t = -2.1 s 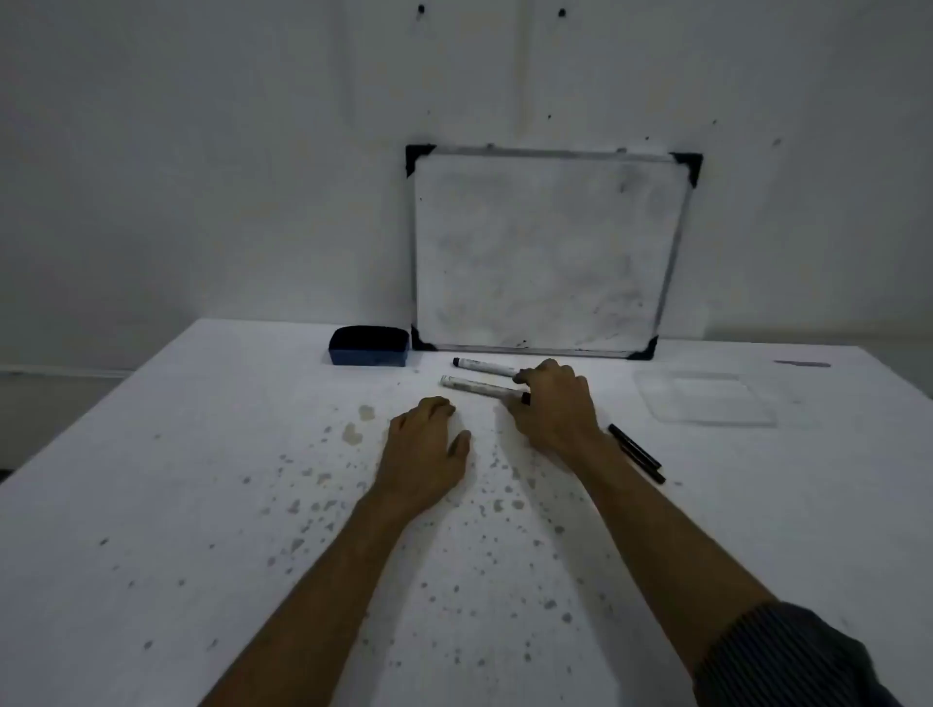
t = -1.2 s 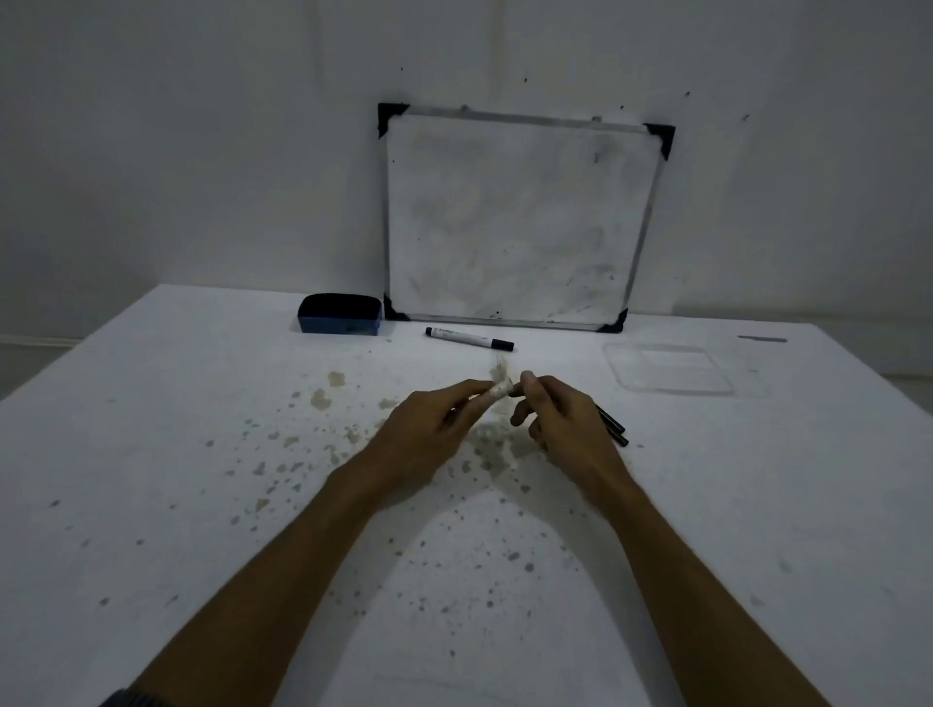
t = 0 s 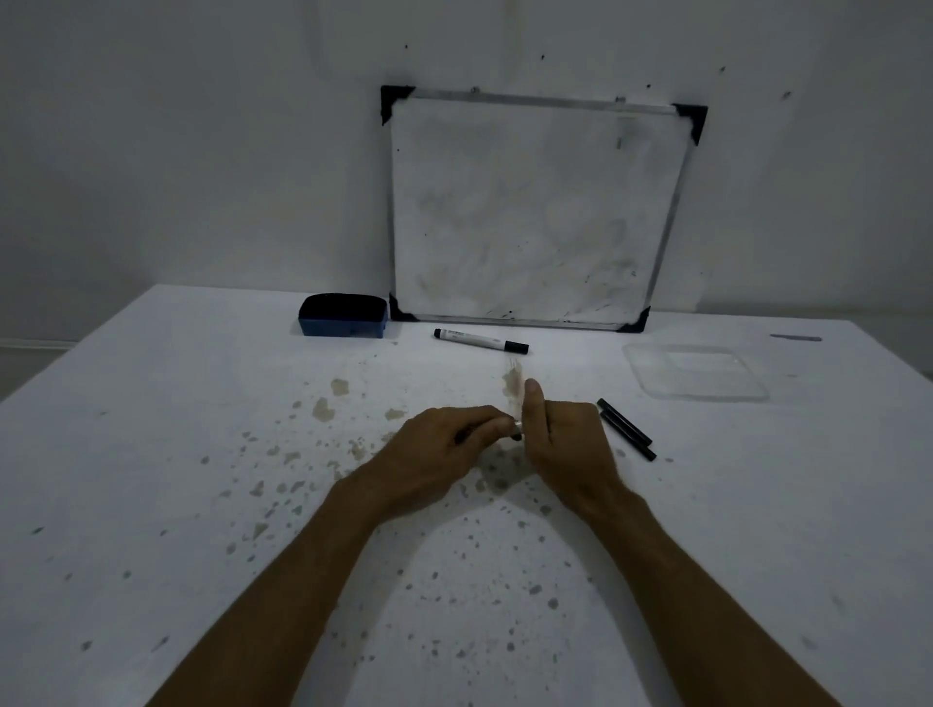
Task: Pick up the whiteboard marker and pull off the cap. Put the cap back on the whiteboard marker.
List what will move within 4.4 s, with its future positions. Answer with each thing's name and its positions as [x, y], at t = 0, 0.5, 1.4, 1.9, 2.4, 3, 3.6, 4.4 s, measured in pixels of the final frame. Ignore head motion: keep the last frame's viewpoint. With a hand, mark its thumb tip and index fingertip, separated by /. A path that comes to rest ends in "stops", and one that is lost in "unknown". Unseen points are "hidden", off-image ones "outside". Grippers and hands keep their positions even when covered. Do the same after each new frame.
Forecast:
white marker with red label: [510, 429] [504, 436] [458, 403] [480, 363] [447, 356] [487, 390] [417, 354] [463, 407]
left hand: [505, 417]/[518, 432] [497, 416]/[491, 441] [467, 397]/[469, 390] [502, 379]/[425, 334] [466, 355]/[483, 361] [512, 393]/[523, 398] [423, 344]/[453, 368] [467, 409]/[452, 391]
right hand: [524, 385]/[524, 443] [525, 385]/[520, 444] [514, 408]/[518, 411] [546, 368]/[539, 369] [561, 368]/[524, 385] [533, 383]/[499, 400] [536, 389]/[510, 392] [541, 388]/[539, 376]

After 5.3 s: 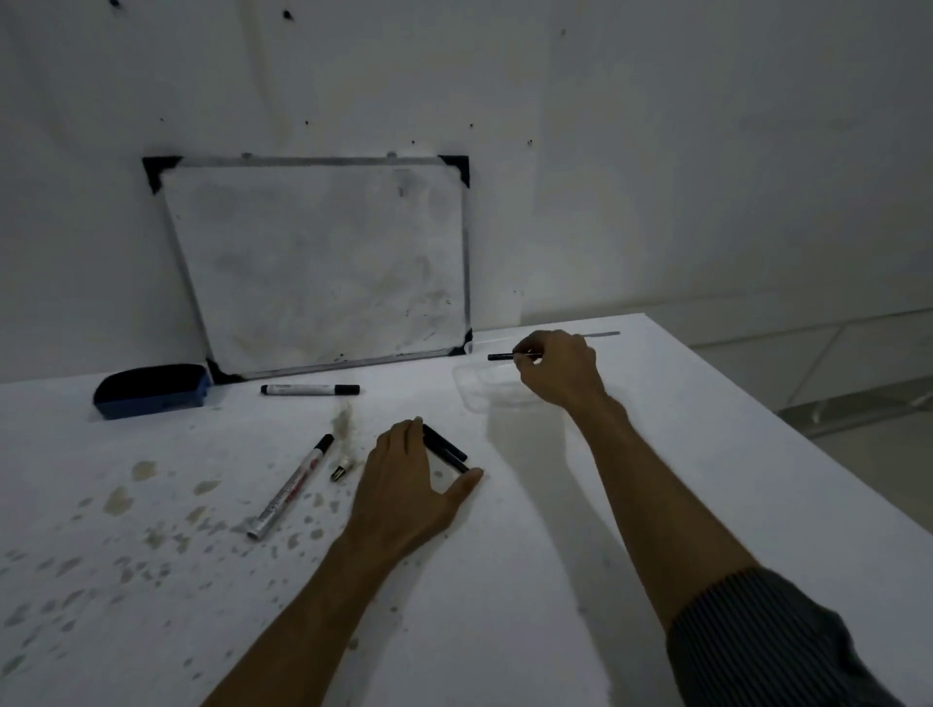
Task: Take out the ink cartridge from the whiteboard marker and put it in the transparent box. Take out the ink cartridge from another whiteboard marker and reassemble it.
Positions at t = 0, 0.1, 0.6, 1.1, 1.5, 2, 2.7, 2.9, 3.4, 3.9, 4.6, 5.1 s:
white marker with red label: [290, 487] [290, 487] [290, 487] [290, 487] [275, 482] [266, 488] [304, 525] [305, 526] [244, 510] [254, 506] [257, 493] [274, 487]
small black and white end cap: [340, 471] [340, 471] [340, 471] [340, 471] [340, 471] [340, 471] [340, 471] [340, 471] [340, 471] [340, 471] [340, 471] [357, 429]
black ink cartridge: [513, 356] [504, 364] [499, 385] stops
black ink cartridge: [446, 456] [446, 456] [446, 456] [446, 456] [446, 456] [446, 456] [446, 456] [438, 456] [348, 423] [345, 437] hidden hidden
left hand: [477, 465]/[412, 415] [475, 465]/[412, 412] [476, 465]/[411, 410] [311, 488]/[287, 453] [277, 493]/[268, 487] [232, 450]/[248, 449] [325, 460]/[343, 490] [327, 468]/[347, 485] [273, 462]/[297, 471] [284, 464]/[301, 452] [273, 454]/[299, 456] [290, 465]/[308, 456]
right hand: [521, 359]/[514, 357] [514, 366]/[506, 366] [496, 355]/[493, 359] [359, 487]/[357, 484] [340, 483]/[335, 461] [285, 499]/[294, 473] [454, 467]/[476, 453] [451, 469]/[467, 467] [381, 426]/[369, 420] [369, 429]/[358, 440] [346, 458]/[344, 435] [367, 423]/[362, 412]

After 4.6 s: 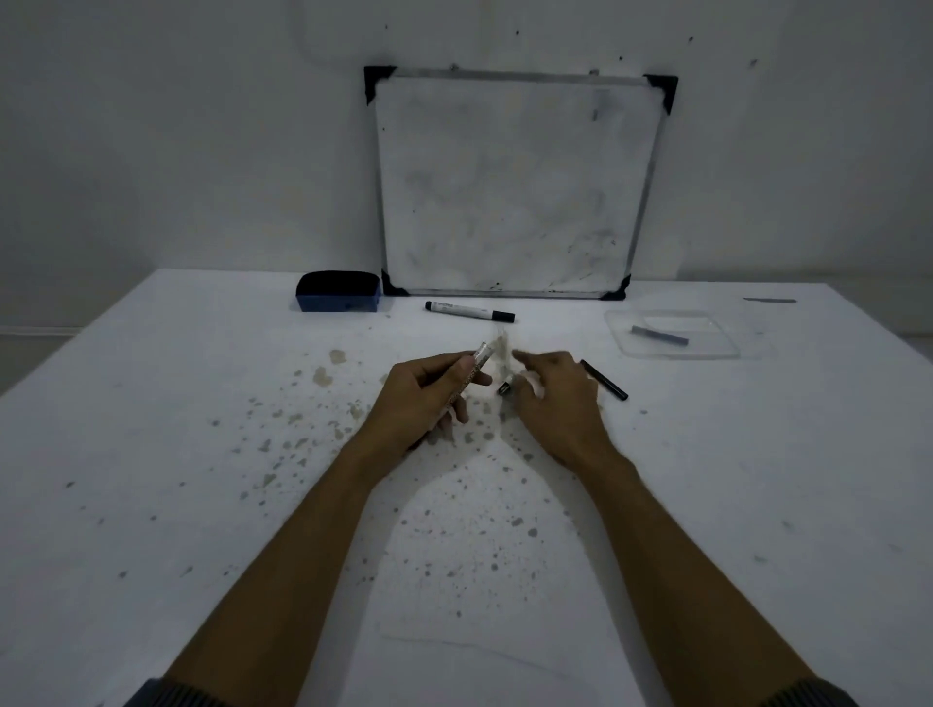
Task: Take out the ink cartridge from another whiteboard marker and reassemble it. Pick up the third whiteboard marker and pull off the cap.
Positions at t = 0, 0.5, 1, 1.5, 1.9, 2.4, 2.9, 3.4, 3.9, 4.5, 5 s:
white marker with red label: [455, 388] [469, 385] [477, 385] [475, 386] [471, 371] [375, 321] [386, 323] [383, 333] stops
white marker with black label: [469, 311] [469, 311] [469, 311] [469, 311] [469, 311] [469, 311] [469, 311] [469, 311] [466, 310] [493, 330] [498, 367]
small black and white end cap: [506, 388] [537, 349] [512, 356] [507, 364] [506, 341] hidden hidden hidden hidden hidden hidden
left hand: [470, 356]/[486, 363] [483, 368]/[494, 365] [483, 373]/[496, 373] [479, 372]/[490, 400] [463, 369]/[475, 360] [373, 334]/[370, 345] [385, 327]/[368, 339] [462, 369]/[449, 340] [470, 374]/[454, 350] [459, 315]/[477, 314] [502, 363]/[507, 350]
right hand: [516, 376]/[512, 356] [551, 343]/[541, 334] [523, 357]/[512, 345] [516, 366]/[505, 356] [513, 341]/[502, 342] [479, 349]/[499, 337] [458, 360]/[505, 336] [510, 381]/[510, 362] [485, 323]/[496, 299] [497, 342]/[500, 342] [545, 331]/[527, 371]

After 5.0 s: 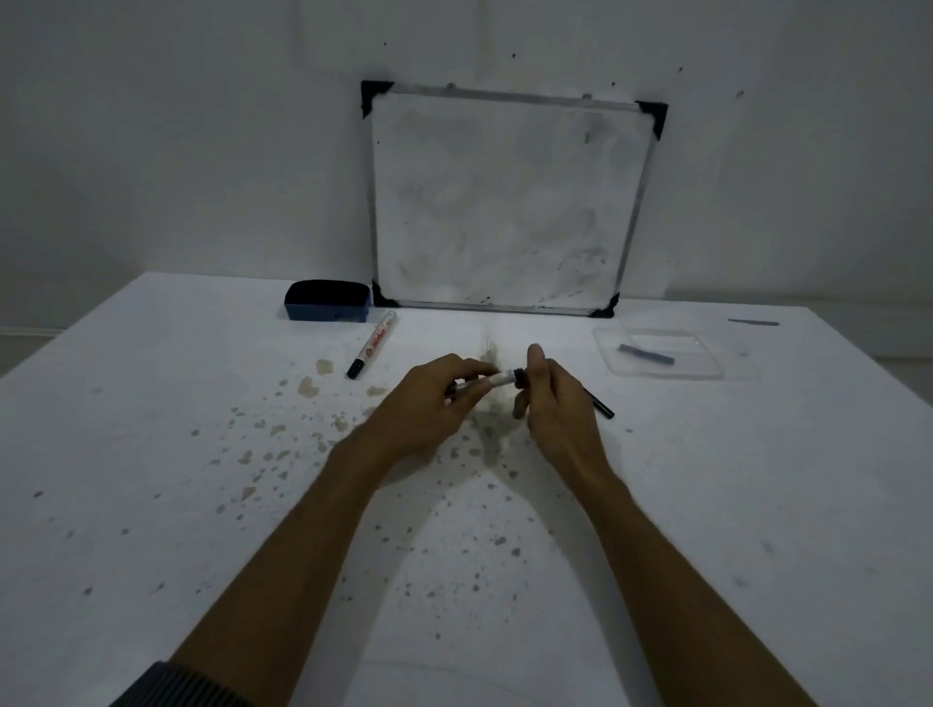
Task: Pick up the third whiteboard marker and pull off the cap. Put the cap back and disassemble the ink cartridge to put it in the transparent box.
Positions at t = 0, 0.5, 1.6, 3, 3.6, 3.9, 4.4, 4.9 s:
white marker with black label: [485, 382] [508, 406] [494, 408] [517, 355] [498, 358] [494, 361] [555, 362] [534, 398]
black ink cartridge: hidden hidden hidden hidden [437, 401] [439, 403] [465, 384] [469, 383]
left hand: [489, 378]/[495, 365] [513, 398]/[515, 407] [491, 396]/[494, 414] [481, 356]/[507, 369] [448, 363]/[494, 366] [452, 363]/[493, 369] [471, 367]/[494, 379] [480, 380]/[481, 367]
right hand: [533, 348]/[514, 387] [538, 365]/[535, 415] [524, 366]/[529, 418] [521, 348]/[504, 358] [484, 360]/[486, 354] [486, 359]/[490, 353] [558, 349]/[535, 359] [529, 399]/[539, 396]

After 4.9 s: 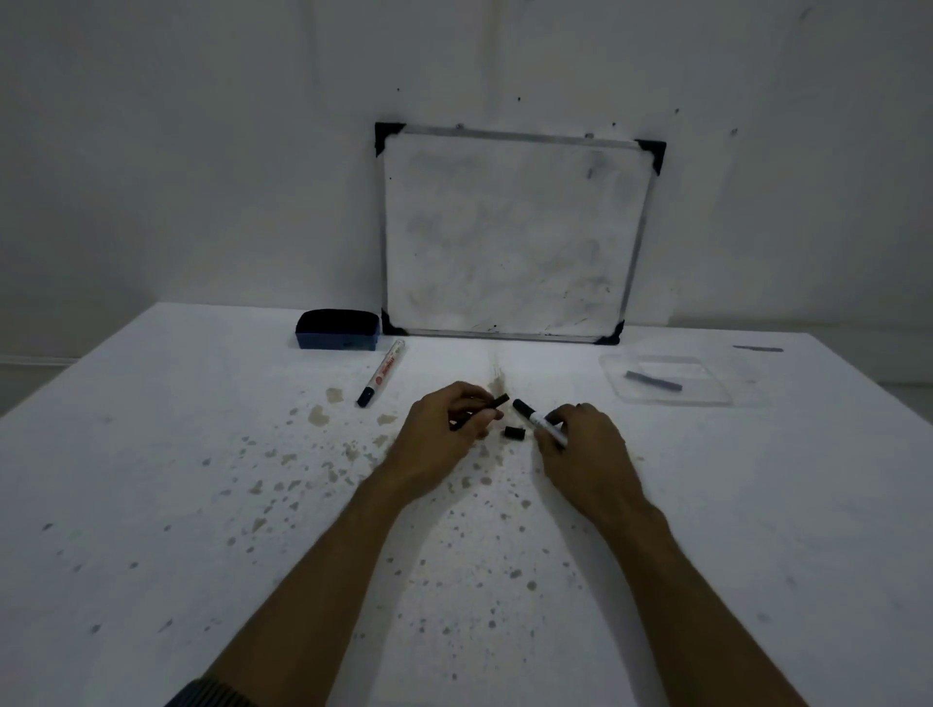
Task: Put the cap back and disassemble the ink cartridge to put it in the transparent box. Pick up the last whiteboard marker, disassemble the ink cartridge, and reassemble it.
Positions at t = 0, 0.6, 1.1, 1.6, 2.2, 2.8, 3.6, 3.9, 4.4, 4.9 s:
white marker with black label: [544, 426] [564, 457] [564, 457] [564, 457] [564, 457] [530, 420] [490, 412] [473, 397] [487, 408] [484, 404]
black ink cartridge: [480, 411] [554, 432] [702, 343] [681, 376] stops
black ink cartridge: [602, 426] [602, 426] [602, 426] [602, 426] [602, 426] [594, 416] [583, 401] [541, 370] [540, 384] hidden
left hand: [490, 408]/[491, 395] [559, 435]/[562, 424] [702, 344]/[697, 343] [686, 373]/[683, 369] [564, 421]/[572, 405] [530, 430]/[535, 402] [506, 412]/[508, 393] [487, 398]/[482, 376] [502, 412]/[500, 387] [497, 401]/[498, 380]
right hand: [539, 427]/[548, 424] [635, 435]/[638, 432] [711, 432]/[731, 410] [711, 428]/[732, 406] [599, 469]/[614, 449] [558, 428]/[559, 421] [595, 411]/[596, 412] [561, 374]/[555, 373] [559, 378]/[559, 368] [539, 383]/[523, 366]

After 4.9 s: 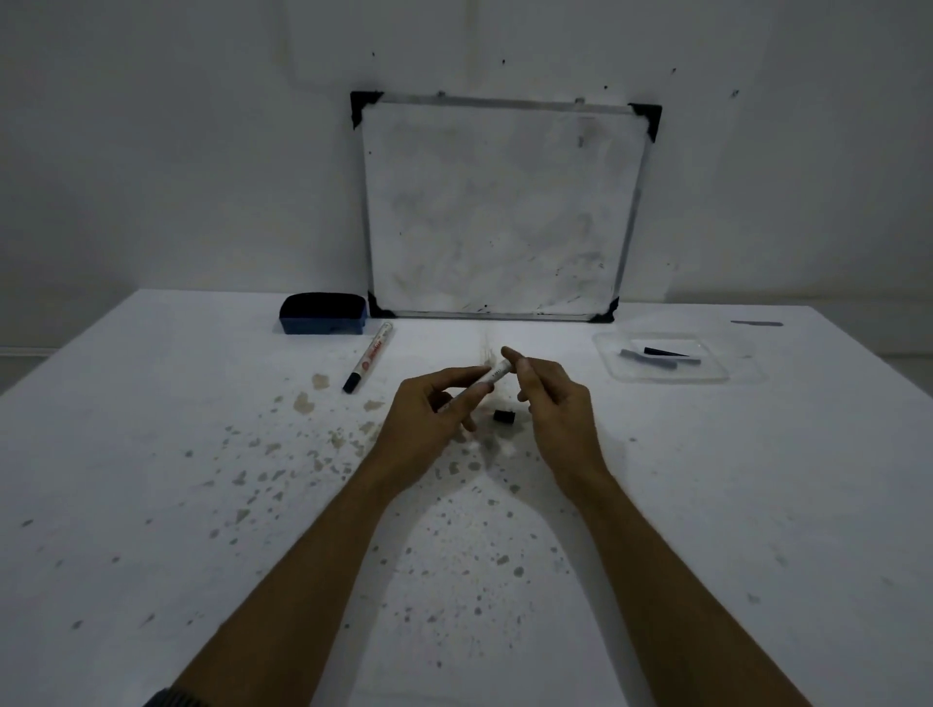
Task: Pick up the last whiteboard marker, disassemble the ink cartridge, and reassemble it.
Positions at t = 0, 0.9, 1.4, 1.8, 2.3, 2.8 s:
white marker with black label: [472, 388] [481, 399] [478, 397] [474, 399] [453, 405] [351, 342]
small black end cap: [503, 417] [525, 381] [517, 378] [509, 383] hidden hidden
left hand: [483, 385]/[485, 363] [489, 395]/[495, 380] [483, 392]/[490, 380] [474, 386]/[474, 421] [450, 413]/[456, 395] [350, 352]/[351, 360]
right hand: [527, 365]/[511, 348] [535, 372]/[530, 358] [528, 380]/[523, 365] [519, 383]/[511, 372] [497, 370]/[489, 368] [458, 386]/[465, 374]

